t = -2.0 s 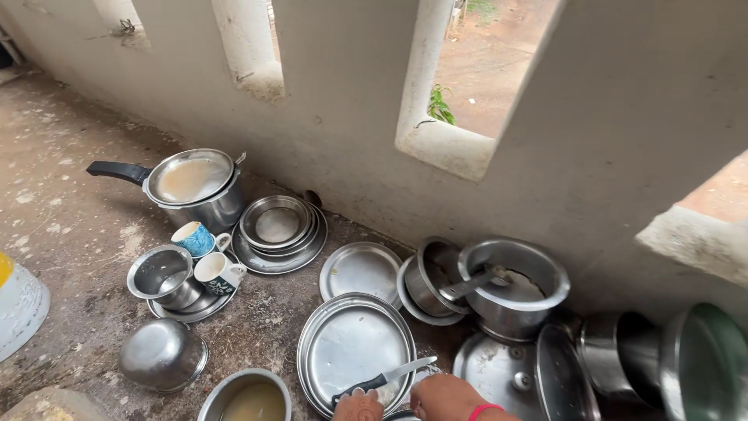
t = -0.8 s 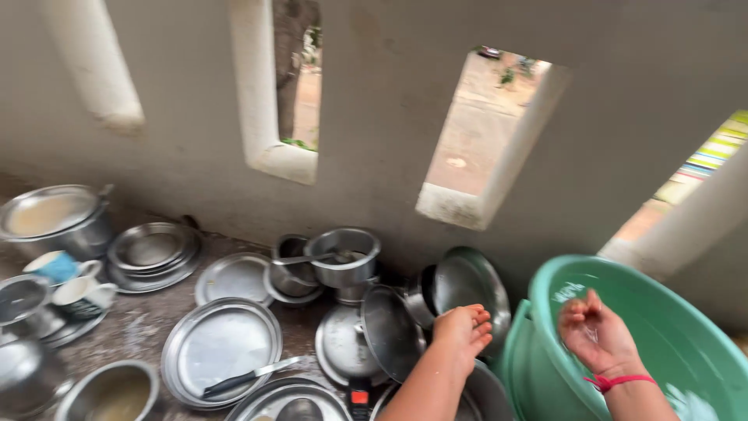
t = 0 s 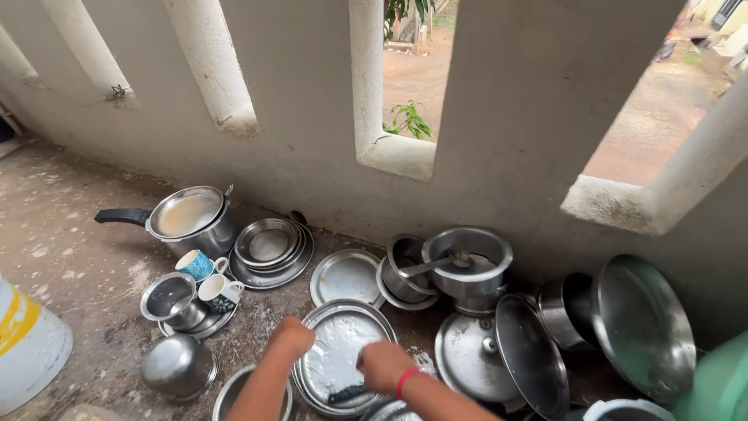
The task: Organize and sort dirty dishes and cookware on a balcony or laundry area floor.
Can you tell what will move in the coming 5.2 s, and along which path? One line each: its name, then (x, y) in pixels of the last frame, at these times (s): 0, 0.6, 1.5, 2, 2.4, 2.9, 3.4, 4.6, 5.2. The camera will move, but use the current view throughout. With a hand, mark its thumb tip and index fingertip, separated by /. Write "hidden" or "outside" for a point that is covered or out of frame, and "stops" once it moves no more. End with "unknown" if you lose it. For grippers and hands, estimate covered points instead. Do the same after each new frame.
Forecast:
black-handled knife: (360, 389) (383, 390) (391, 339) (427, 386) (431, 383) (413, 375) (390, 365) (433, 278) (458, 294)
wide rimmed steel plate: (345, 353) (352, 346) (343, 358) (344, 359) (347, 350) (339, 317) (334, 354) (381, 285) (416, 319)
deep rimmed steel plate: hidden hidden hidden hidden (344, 356) (344, 356) (344, 356) (312, 344) outside
left hand: (309, 334)/(308, 334) (324, 354)/(310, 343) (327, 351)/(323, 363) (322, 407)/(312, 413) (319, 383)/(310, 380) (319, 344)/(325, 329) (310, 346)/(309, 357) (336, 384)/(295, 367) (331, 409)/(280, 410)
right hand: (368, 370)/(360, 370) (357, 409)/(357, 404) (378, 330)/(392, 324) (432, 404)/(440, 393) (420, 394)/(444, 393) (439, 360)/(447, 359) (359, 385)/(363, 356) (409, 291)/(419, 275) (439, 314)/(454, 293)

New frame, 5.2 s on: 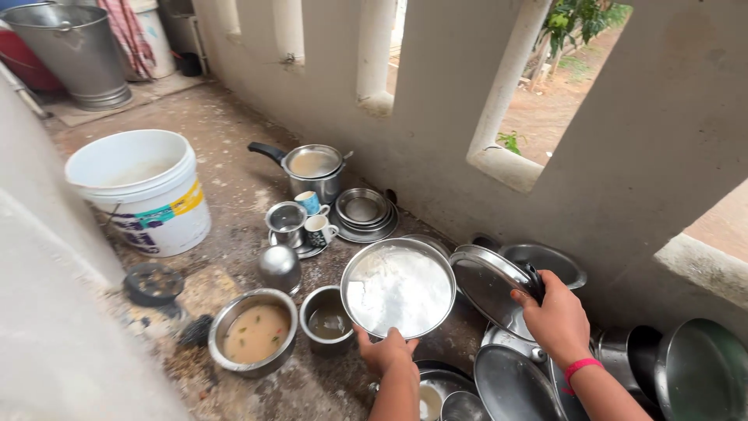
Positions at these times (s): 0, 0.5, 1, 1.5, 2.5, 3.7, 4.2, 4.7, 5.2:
black-handled knife: (534, 284) (490, 277) (493, 278) (477, 275) hidden (414, 311) (414, 311) (414, 311) hidden
wide rimmed steel plate: (491, 290) (449, 296) (447, 297) (433, 252) (418, 305) (404, 279) stops
deep rimmed steel plate: (399, 289) (342, 315) (322, 286) (395, 299) hidden hidden hidden hidden hidden
flat steel lid: (429, 243) (429, 243) (429, 243) (429, 243) (429, 243) (417, 248) (418, 254) (412, 214) (415, 248)
left hand: (396, 334)/(355, 321) (374, 348)/(339, 352) (371, 313)/(377, 310) (388, 336)/(363, 321) unknown
right hand: (514, 290)/(531, 281) (476, 291)/(497, 274) (473, 291)/(493, 278) (468, 285)/(485, 269) (405, 350)/(406, 348) (387, 264)/(397, 257) (408, 283)/(406, 283) (422, 205)/(425, 206) unknown

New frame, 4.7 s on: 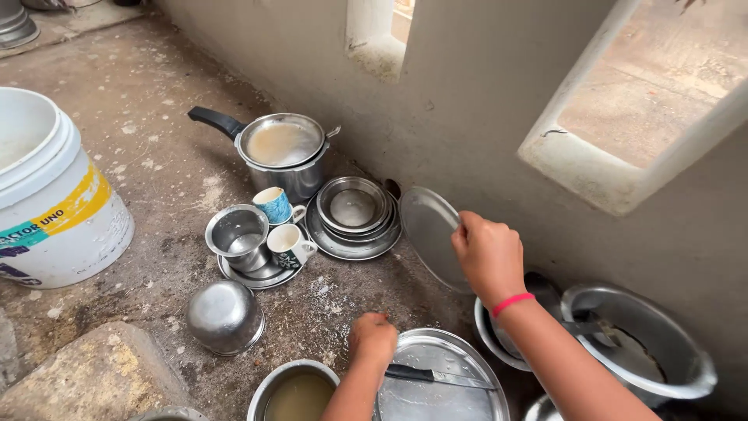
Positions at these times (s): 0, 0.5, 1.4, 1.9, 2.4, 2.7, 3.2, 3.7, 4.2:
flat steel lid: (436, 239) (439, 290) (445, 379) (460, 377) stops
small shallow steel bowl: (352, 206) (352, 206) (352, 206) (352, 206) (352, 206) (352, 206) (352, 206) (352, 206) (372, 250)
medium steel plate: (355, 236) (355, 236) (355, 236) (355, 236) (355, 236) (355, 236) (355, 236) (355, 236) (368, 289)
large steel plate: (354, 249) (354, 249) (354, 249) (354, 249) (354, 249) (354, 249) (354, 249) (354, 249) (373, 293)
left hand: (385, 329)/(382, 320) (379, 352)/(392, 377) (440, 342)/(413, 325) outside unknown

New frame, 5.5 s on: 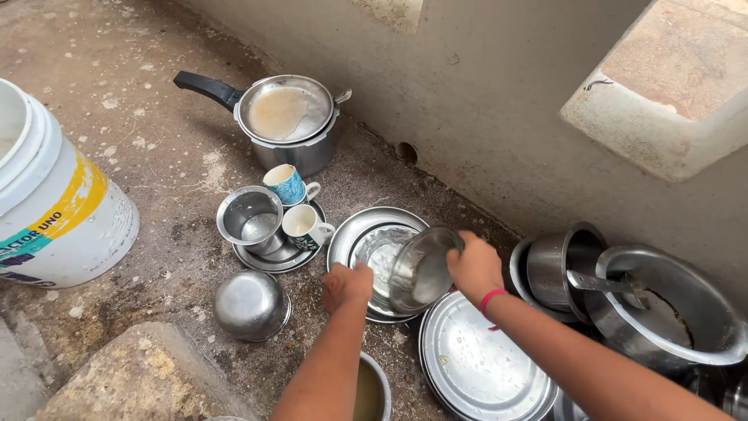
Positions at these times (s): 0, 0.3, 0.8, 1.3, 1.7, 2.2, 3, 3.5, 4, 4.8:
small shallow steel bowl: (425, 270) (418, 257) (430, 247) (488, 261) (523, 335) (489, 353) (483, 348) stops
medium steel plate: (381, 269) (381, 269) (381, 269) (381, 269) (381, 269) (381, 269) (390, 261) (406, 262) (405, 280) (372, 363)
left hand: (364, 271)/(356, 285) (364, 286)/(350, 294) (364, 291)/(354, 298) (395, 232)/(387, 226) (443, 304)/(443, 300) (353, 277)/(338, 261) (354, 284)/(341, 268) (361, 273)/(354, 263) (338, 214)/(347, 247) (317, 255)/(323, 294)
right hand: (453, 253)/(451, 240) (426, 249)/(420, 216) (441, 240)/(437, 206) (505, 241)/(494, 212) (532, 279)/(519, 269) (482, 305)/(483, 300) (455, 284)/(455, 267) (450, 273)/(452, 261) (457, 281)/(453, 270) (441, 372)/(430, 322)

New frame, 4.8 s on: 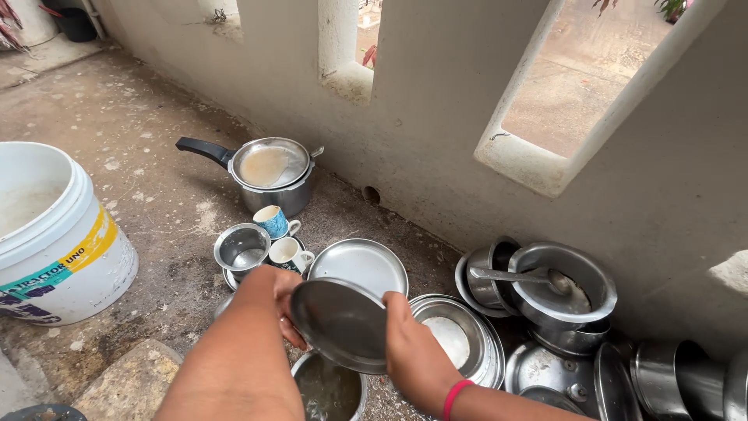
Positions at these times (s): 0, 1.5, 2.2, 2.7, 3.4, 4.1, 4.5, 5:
medium steel plate: (345, 325) (448, 339) (449, 346) stops
large steel plate: (359, 272) (373, 231) (397, 256) (395, 248) stops
round-bottomed steel pot: (223, 306) (223, 306) (223, 306) (234, 310) (387, 256) (411, 251) stops
steel pot with flared rim: (243, 250) (243, 250) (243, 250) (243, 250) (243, 250) (254, 262) (296, 292) (328, 298)
blue mug: (271, 222) (271, 222) (271, 222) (271, 222) (271, 222) (273, 231) (297, 258) (344, 268)
dark leaf-patterned mug: (288, 255) (288, 255) (288, 255) (288, 255) (288, 255) (297, 264) (330, 279) (362, 300)
small steel plate: (233, 280) (233, 280) (233, 280) (233, 280) (233, 280) (276, 288) (315, 305) (343, 312)
left hand: (299, 274)/(305, 309) (341, 245)/(345, 253) (386, 284)/(382, 287) (273, 332)/(262, 306) (356, 283)/(359, 253) (322, 316)/(304, 307) (365, 323)/(343, 316) (405, 360)/(388, 364)
right hand: (399, 341)/(388, 303) (452, 295)/(448, 286) (432, 314)/(412, 286) (426, 313)/(409, 303) (395, 275)/(398, 267) (410, 275)/(420, 263) (402, 290)/(411, 250) (417, 296)/(412, 294)

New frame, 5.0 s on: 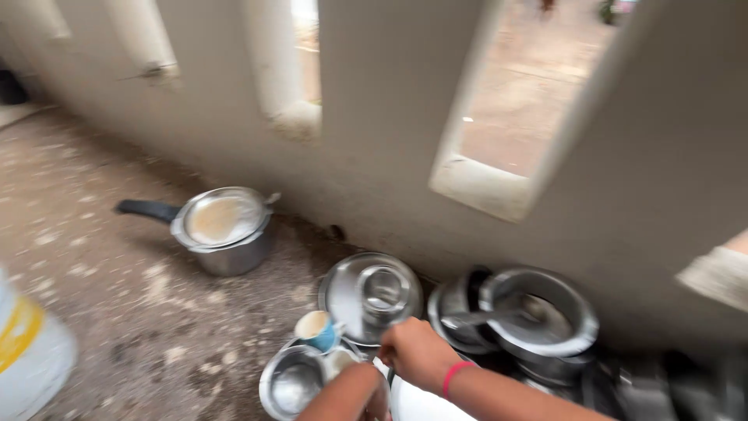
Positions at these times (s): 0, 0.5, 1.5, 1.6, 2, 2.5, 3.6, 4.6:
steel pot with flared rim: (294, 381) outside outside outside (286, 404) (272, 356) (364, 384) (462, 389)
dark leaf-patterned mug: (340, 364) (341, 384) (341, 384) (341, 384) (341, 384) (341, 384) (341, 384) (340, 394)
small steel plate: (321, 380) (325, 409) stops
left hand: outside (647, 380)/(658, 382) (336, 341)/(350, 346) (314, 320)/(325, 346) (281, 391)/(260, 381) (221, 362)/(232, 367) (308, 371)/(312, 376) (333, 378)/(330, 382)
right hand: (395, 363)/(390, 361) outside (343, 337)/(348, 378) (294, 341)/(282, 378) (343, 398)/(320, 389) (290, 376)/(294, 353) (383, 322)/(385, 362) outside/(336, 368)

